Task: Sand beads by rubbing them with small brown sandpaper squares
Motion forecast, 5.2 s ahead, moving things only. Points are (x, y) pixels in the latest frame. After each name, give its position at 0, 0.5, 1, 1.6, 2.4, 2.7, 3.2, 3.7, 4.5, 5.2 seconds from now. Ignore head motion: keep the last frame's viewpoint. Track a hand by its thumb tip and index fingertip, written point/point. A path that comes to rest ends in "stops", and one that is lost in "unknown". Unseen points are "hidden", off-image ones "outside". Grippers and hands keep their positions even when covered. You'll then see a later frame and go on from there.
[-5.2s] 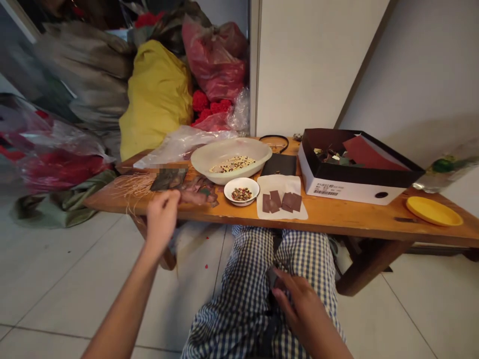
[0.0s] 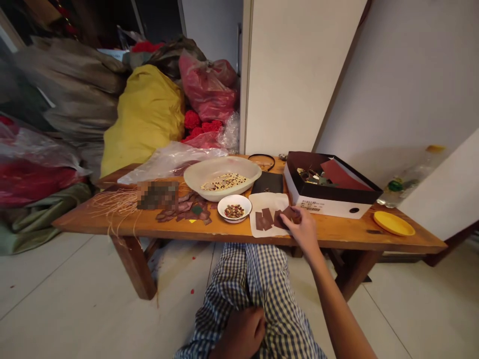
small brown sandpaper square: (289, 213) (292, 213) (296, 209) (282, 228) (256, 276) (251, 273) (215, 231) (187, 198) stops
left hand: (262, 324)/(266, 329) (261, 344)/(266, 350) (317, 302)/(328, 284) (276, 287)/(278, 291) (255, 264)/(264, 272) (249, 261)/(257, 270) (187, 203)/(190, 207) (191, 203)/(187, 203) stops
right hand: (283, 217)/(291, 208) (287, 214)/(291, 204) (292, 212)/(299, 203) (282, 238)/(284, 220) (261, 295)/(252, 267) (255, 289)/(247, 261) (248, 196)/(240, 188) (232, 173)/(233, 172) (235, 178)/(235, 177) (234, 179)/(234, 177)

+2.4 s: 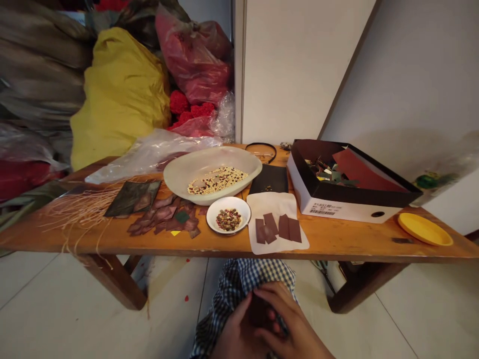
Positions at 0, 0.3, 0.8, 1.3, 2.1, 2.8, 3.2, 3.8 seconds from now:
small brown sandpaper square: (258, 309) (251, 307) (203, 250) (166, 206) (167, 207) (169, 207) (195, 223) (191, 220)
left hand: (257, 294)/(269, 305) (249, 291)/(259, 302) (160, 217)/(167, 221) (171, 211)/(165, 212) (173, 212)/(167, 212) (174, 213)/(168, 212) (189, 214)/(196, 219) (187, 211)/(196, 216)
right hand: (265, 332)/(252, 294) (258, 328)/(245, 291) (246, 208)/(235, 195) (227, 168)/(228, 166) (230, 173)/(230, 170) (229, 173)/(229, 171) unknown

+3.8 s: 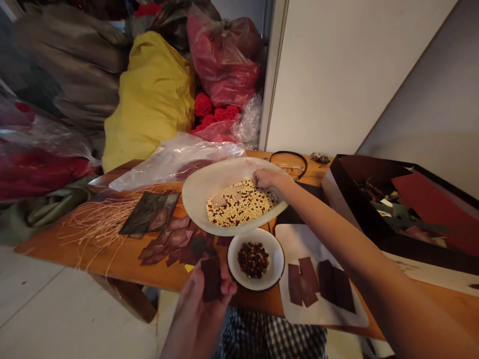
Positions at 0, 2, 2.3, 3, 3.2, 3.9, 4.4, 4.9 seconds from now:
small brown sandpaper square: (211, 278) (194, 271) (187, 274) outside outside outside outside outside
left hand: (208, 268)/(217, 266) (188, 264)/(198, 267) (182, 266)/(195, 258) outside outside outside outside outside/(308, 348)
right hand: (253, 189)/(254, 186) (255, 185)/(256, 181) (246, 171)/(241, 171) unknown

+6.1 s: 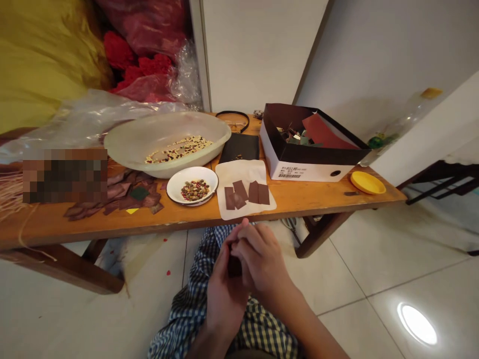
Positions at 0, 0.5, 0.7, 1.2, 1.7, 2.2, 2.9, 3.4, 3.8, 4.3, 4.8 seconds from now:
small brown sandpaper square: (234, 263) (232, 263) (225, 258) (223, 260) (221, 259) (221, 259) (219, 269) (217, 268) (212, 265) (205, 261) (207, 262)
left hand: (228, 246)/(237, 233) (225, 245)/(235, 229) (220, 246)/(232, 228) (218, 246)/(229, 229) (216, 245)/(228, 227) (217, 246)/(227, 229) (213, 253)/(221, 231) (212, 253)/(218, 234) (212, 253)/(217, 235) (207, 251)/(212, 231) (210, 255)/(212, 232)
right hand: (237, 251)/(232, 261) (231, 257)/(229, 267) (229, 260)/(226, 270) (229, 262)/(227, 272) (225, 262)/(224, 273) (226, 259)/(224, 270) (218, 263)/(217, 266) (216, 264)/(215, 266) (213, 262)/(214, 263) (209, 263)/(210, 263) (209, 265)/(209, 264)

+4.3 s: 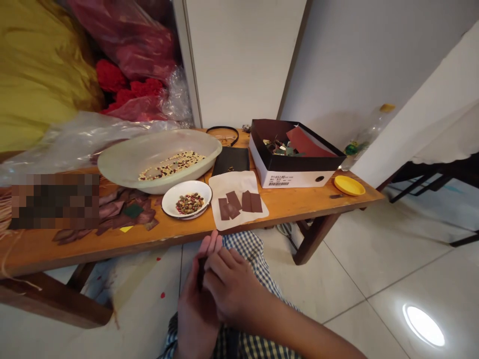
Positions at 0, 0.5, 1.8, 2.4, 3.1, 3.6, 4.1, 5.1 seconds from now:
small brown sandpaper square: (202, 271) (204, 272) (210, 276) (200, 274) (215, 265) (204, 267) (218, 271) (210, 276)
small bead: hidden hidden hidden hidden (230, 232) (261, 270) (268, 274) (253, 262)
left hand: (204, 261)/(208, 241) (207, 265)/(208, 242) (203, 258)/(207, 243) (199, 251)/(205, 232) (204, 246)/(214, 225) (194, 249)/(204, 224) (206, 254)/(218, 227) (200, 258)/(209, 232)
right hand: (206, 272)/(207, 272) (206, 274)/(206, 273) (212, 266)/(209, 273) (206, 265)/(205, 274) (235, 241)/(229, 245) (265, 261)/(262, 269) (268, 262)/(265, 275) (256, 264)/(259, 258)

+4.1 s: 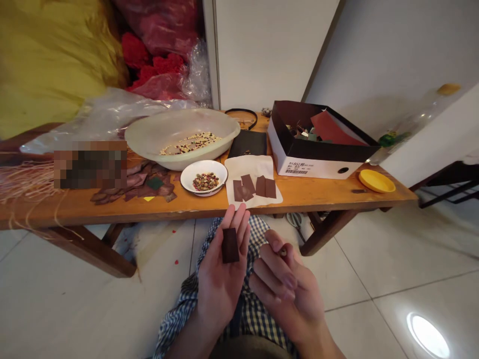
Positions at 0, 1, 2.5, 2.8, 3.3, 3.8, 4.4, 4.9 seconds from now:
small bead: (283, 252) (266, 241) (255, 253) hidden hidden hidden hidden hidden
left hand: (220, 228)/(233, 205) (215, 232)/(224, 209) (218, 234)/(229, 211) (219, 235)/(230, 213) (224, 235)/(236, 217) (229, 234)/(240, 220) (228, 235)/(238, 223) (228, 233)/(238, 219)
right hand: (285, 241)/(280, 253) (270, 243)/(272, 239) (257, 253)/(255, 250) (257, 252)/(255, 244) (239, 250)/(233, 261) (239, 244)/(233, 253) (237, 243)/(233, 253) (241, 242)/(236, 251)

